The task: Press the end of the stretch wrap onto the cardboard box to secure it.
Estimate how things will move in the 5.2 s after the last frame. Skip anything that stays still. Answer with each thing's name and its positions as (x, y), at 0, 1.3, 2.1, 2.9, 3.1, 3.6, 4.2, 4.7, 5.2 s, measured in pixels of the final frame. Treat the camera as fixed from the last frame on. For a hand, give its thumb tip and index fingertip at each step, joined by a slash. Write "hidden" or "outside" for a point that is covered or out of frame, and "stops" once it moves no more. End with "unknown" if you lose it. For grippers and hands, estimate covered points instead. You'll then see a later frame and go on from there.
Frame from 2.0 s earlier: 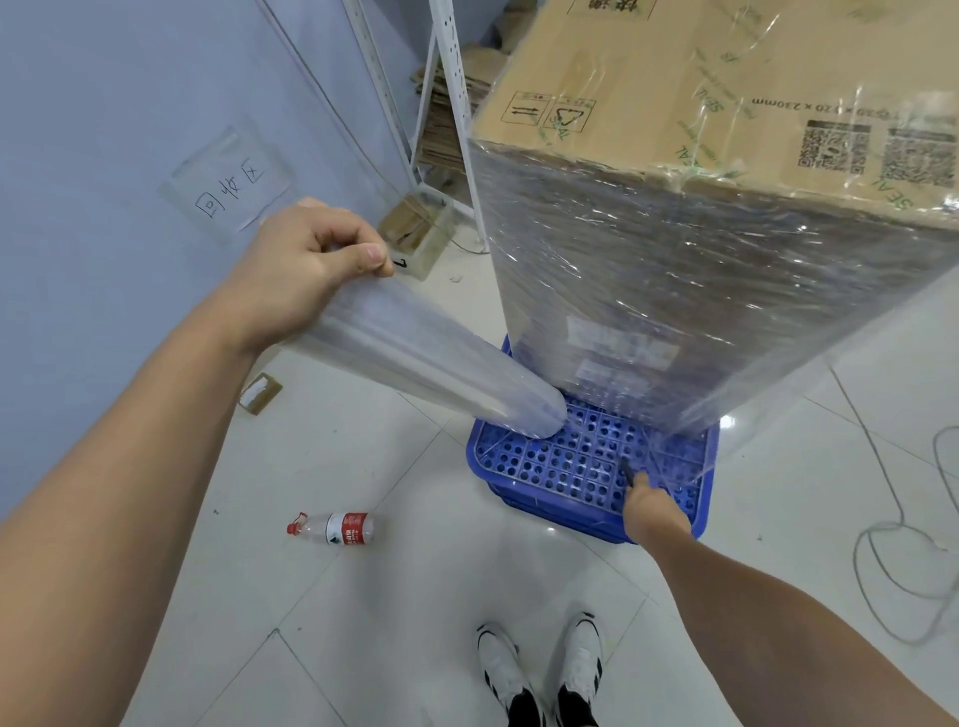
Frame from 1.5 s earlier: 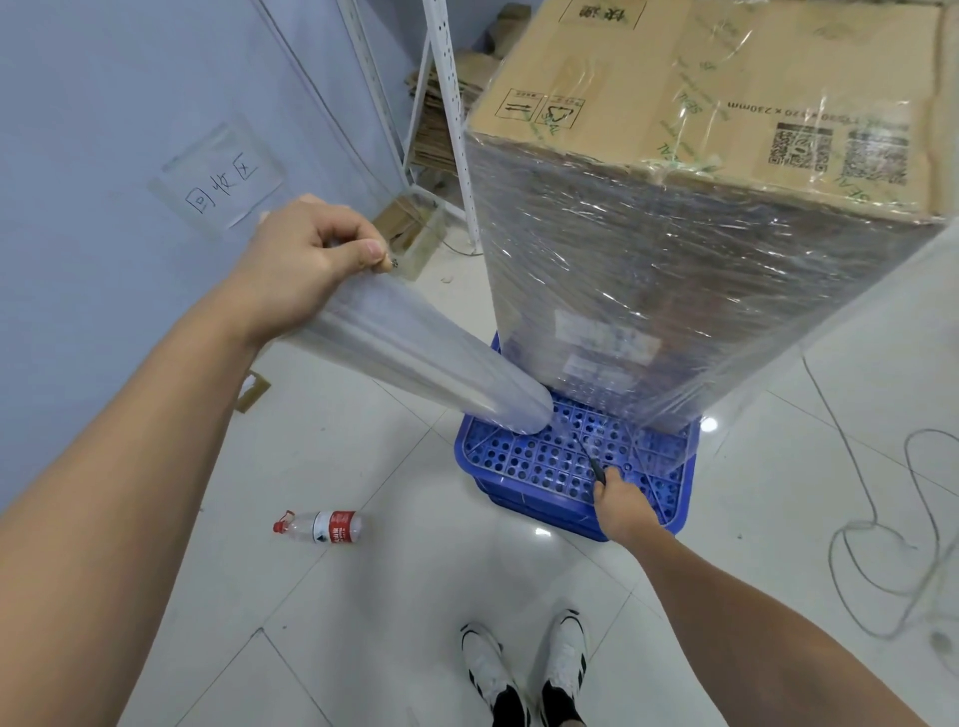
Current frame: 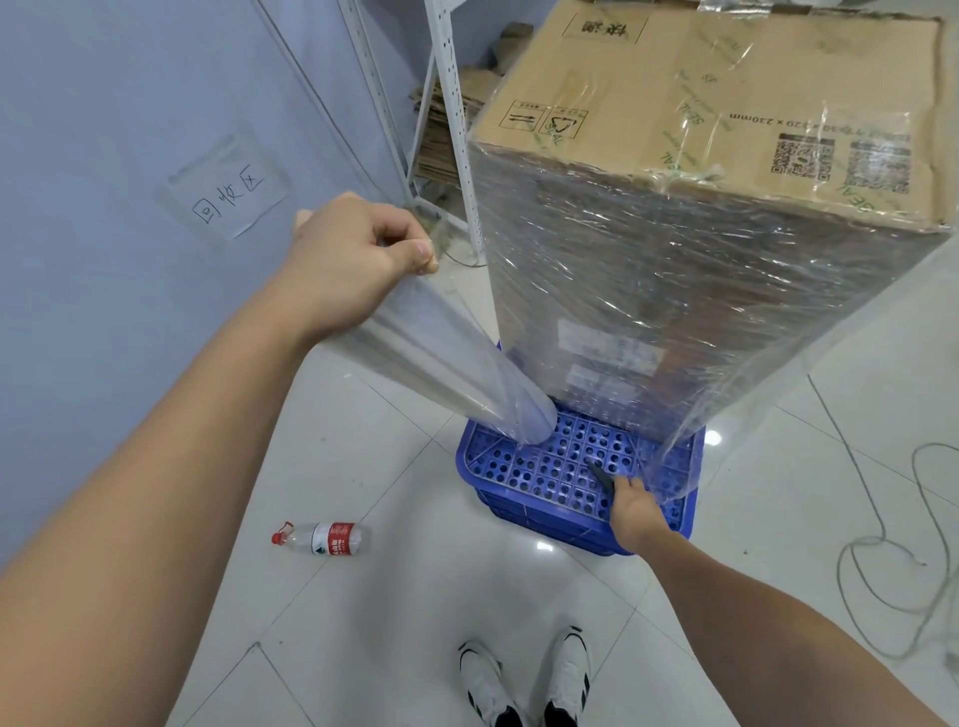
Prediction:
roll of clear stretch wrap: (437, 348) (519, 415) (401, 420) (408, 359) (410, 331) (388, 313) (366, 328) (329, 339) (308, 352)
black box cutter: (602, 478) (624, 505) stops
left hand: (429, 237)/(446, 257) (590, 307)/(564, 245) (418, 333)/(544, 251) (550, 262)/(552, 215) (543, 250)/(550, 209) (518, 248)/(534, 210) (510, 257)/(524, 217) (460, 277)/(476, 232) (455, 299)/(480, 250)
right hand: (623, 521)/(620, 483) (452, 410)/(540, 278) (501, 344)/(526, 350) (471, 387)/(525, 386) (478, 365)/(514, 386) (469, 386)/(505, 410) (475, 408)/(484, 442) (500, 423)/(517, 429) (511, 406)/(504, 415)

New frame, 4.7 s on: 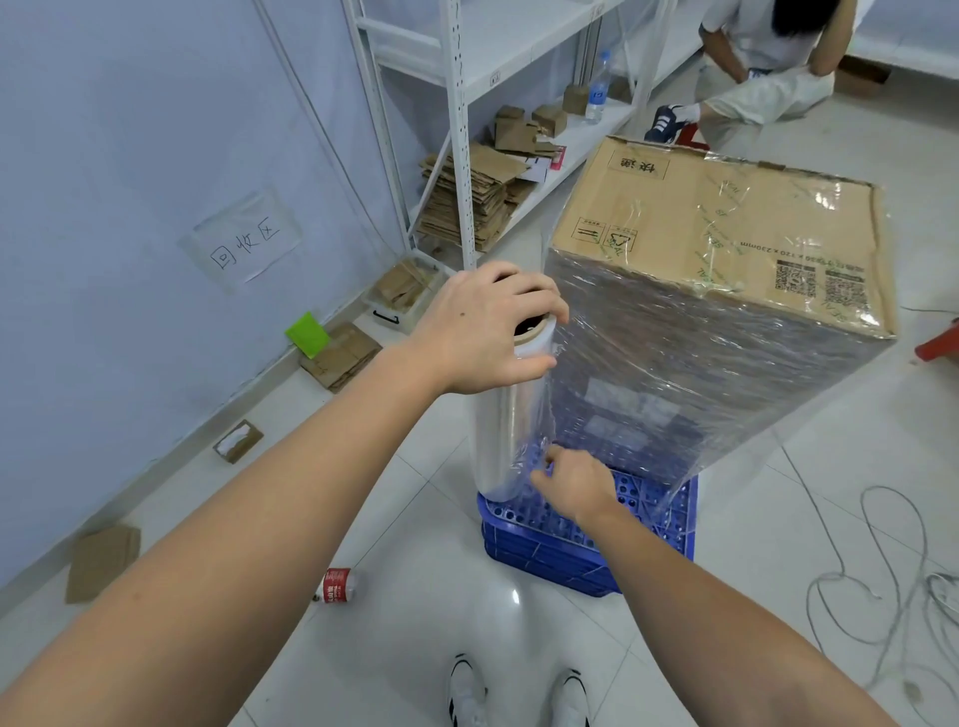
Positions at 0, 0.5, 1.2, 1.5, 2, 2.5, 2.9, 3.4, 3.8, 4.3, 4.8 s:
roll of clear stretch wrap: (509, 412) (503, 422) (524, 446) (523, 462) (582, 484) (636, 524) (718, 517) (718, 517) (760, 587) (643, 496) (615, 467)
left hand: (554, 356)/(562, 321) (556, 374)/(568, 336) (593, 361)/(602, 344) (596, 387)/(603, 334) (609, 394)/(613, 322) (655, 382)/(647, 312) (800, 453)/(770, 402) (856, 484)/(839, 417) (814, 525)/(729, 494) (687, 393)/(646, 360) (652, 404)/(622, 334)
right hand: (542, 469)/(554, 474) (549, 453)/(541, 461) (573, 365)/(541, 377) (609, 388)/(594, 395) (655, 462)/(645, 427) (851, 392)/(844, 310) (888, 399)/(854, 309) (874, 413)/(928, 309) (769, 425)/(782, 353) (643, 509)/(655, 369) (620, 442)/(621, 334)

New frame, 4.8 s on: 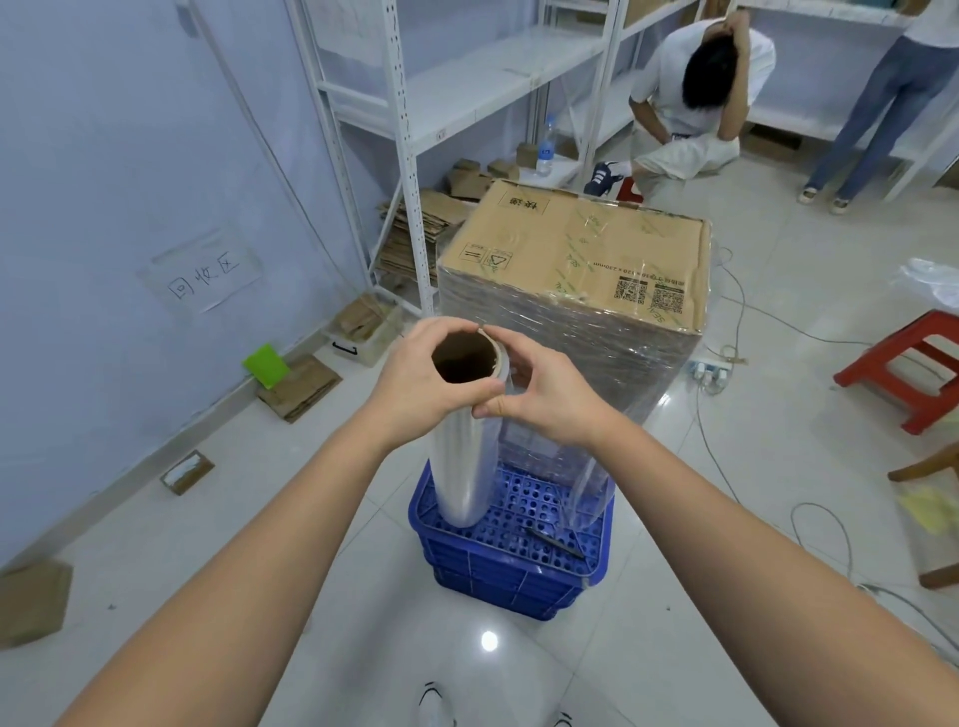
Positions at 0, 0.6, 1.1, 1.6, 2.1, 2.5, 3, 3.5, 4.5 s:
roll of clear stretch wrap: (466, 435) (471, 434) (457, 413) stops
large film-wrapped cardboard box: (569, 315) (569, 315) (569, 315) (569, 315) (569, 315) (569, 315) (569, 315) (569, 315) (577, 291)
loose end of clear stretch film: (592, 483) (592, 483) (592, 483) (635, 419) (615, 436) (612, 429) (612, 425) (628, 412) (635, 383)
left hand: (499, 384)/(479, 329) (505, 354)/(480, 311) (605, 378)/(596, 348) (683, 424)/(643, 399) (622, 408)/(632, 399) (619, 405)/(622, 404) (607, 402)/(611, 402) (636, 398)/(629, 396) (629, 357)/(629, 362)
right hand: (468, 413)/(480, 330) (533, 400)/(522, 342) (657, 401)/(642, 318) (684, 378)/(657, 316) (699, 385)/(659, 317) (660, 397)/(656, 318) (662, 408)/(656, 317) (675, 383)/(661, 312) (688, 325)/(685, 267)

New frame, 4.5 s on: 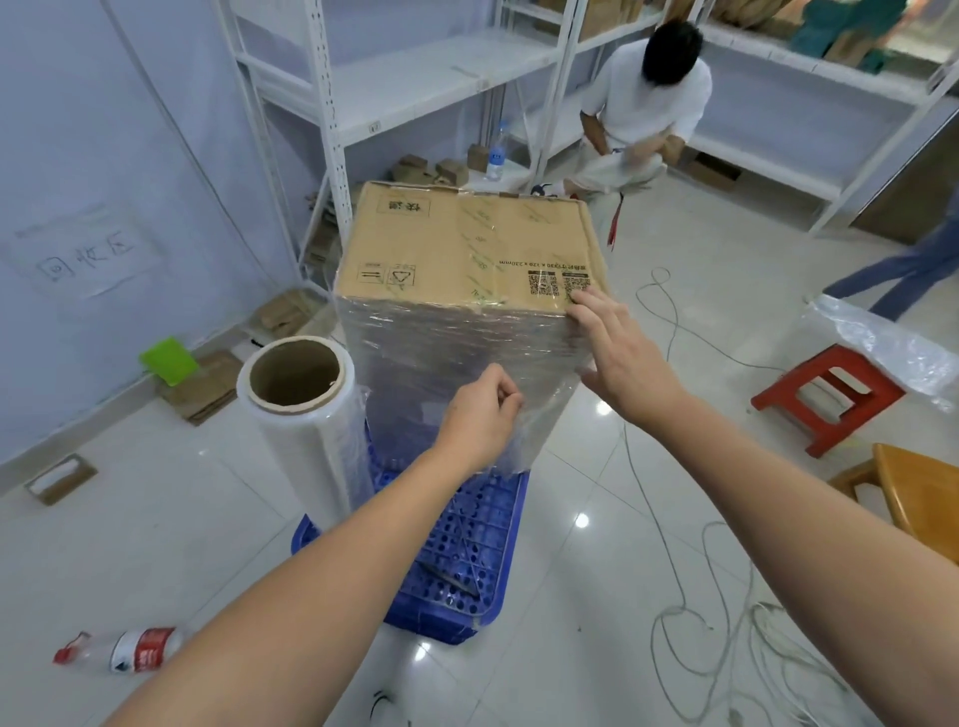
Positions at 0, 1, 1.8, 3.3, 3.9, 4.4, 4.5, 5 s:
loose end of clear stretch film: (527, 420) (538, 392) (538, 393) (520, 413) (518, 407) (518, 401) (517, 398) (526, 399)
left hand: (515, 395)/(513, 400) (507, 382)/(514, 378) (516, 383)/(518, 383) (489, 412)/(494, 406) (505, 401)/(497, 401) (476, 367)/(474, 380) (473, 364)/(475, 371) (527, 367)/(513, 359)
right hand: (578, 364)/(575, 303) (574, 352)/(576, 272) (577, 346)/(576, 269) (565, 340)/(579, 273) (565, 337)/(580, 273) (564, 335)/(578, 273) (565, 335)/(579, 274) (569, 355)/(579, 269)

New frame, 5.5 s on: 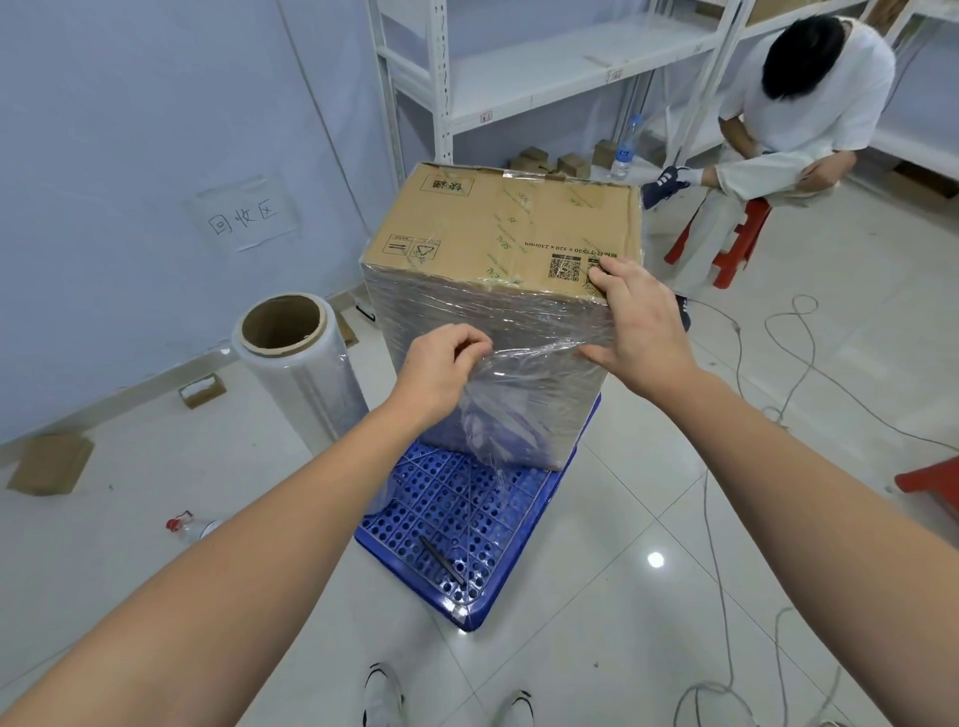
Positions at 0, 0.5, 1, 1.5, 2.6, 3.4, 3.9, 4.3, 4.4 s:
left hand: (482, 345)/(491, 349) (489, 355)/(481, 361) (493, 371)/(485, 354) (527, 368)/(512, 374) (462, 388)/(469, 384) (459, 390)/(457, 367) (490, 385)/(479, 384) (508, 364)/(506, 345) (524, 365)/(519, 341)
right hand: (578, 354)/(599, 268) (579, 354)/(599, 268) (582, 352)/(601, 268) (581, 353)/(599, 269) (580, 353)/(600, 269) (579, 353)/(599, 269) (568, 339)/(598, 269) (564, 330)/(595, 271) (563, 332)/(594, 275)

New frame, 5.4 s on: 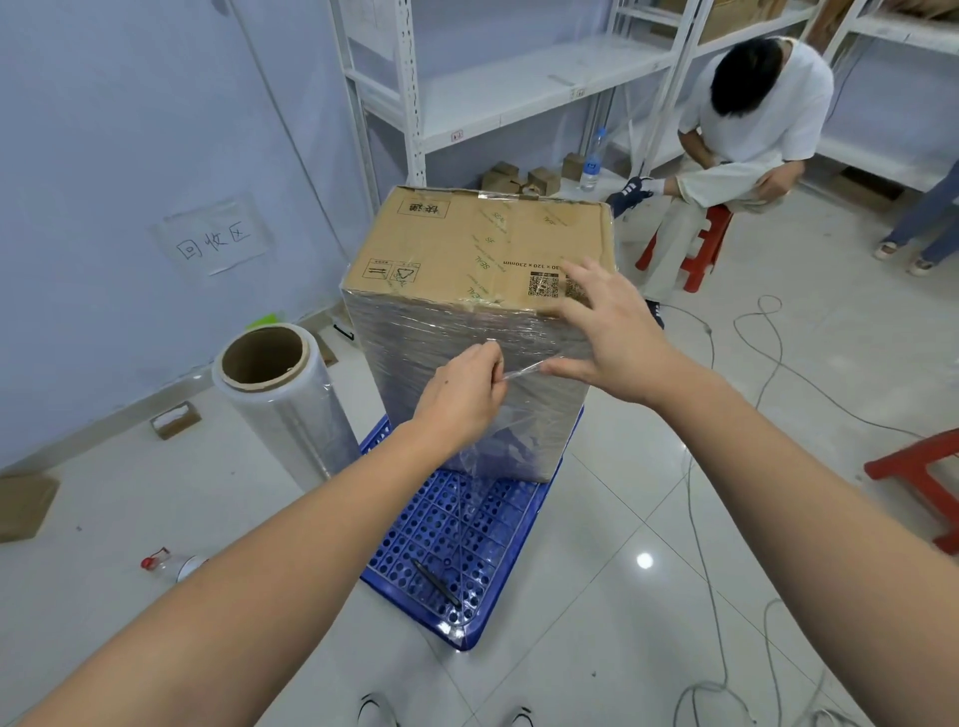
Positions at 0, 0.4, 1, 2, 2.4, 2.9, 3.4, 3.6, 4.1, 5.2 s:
loose end of clear stretch film: (509, 412) (512, 414) (507, 409) (483, 412) (479, 416) (479, 408) (476, 400) (479, 401) (478, 402) (469, 365)
left hand: (498, 376)/(495, 380) (501, 381)/(496, 384) (499, 377)/(505, 369) (464, 392)/(450, 395) (455, 394)/(446, 392) (449, 367)/(437, 372) (424, 367)/(445, 373) (450, 370)/(451, 376) (453, 357)/(442, 365) (426, 310)/(425, 315)
right hand: (539, 364)/(542, 303) (542, 390)/(545, 370) (547, 374)/(553, 366) (536, 376)/(547, 372) (541, 378)/(549, 372) (538, 376)/(548, 372) (521, 357)/(540, 362) (522, 357)/(539, 362) (517, 374)/(534, 354) (559, 347)/(548, 301)

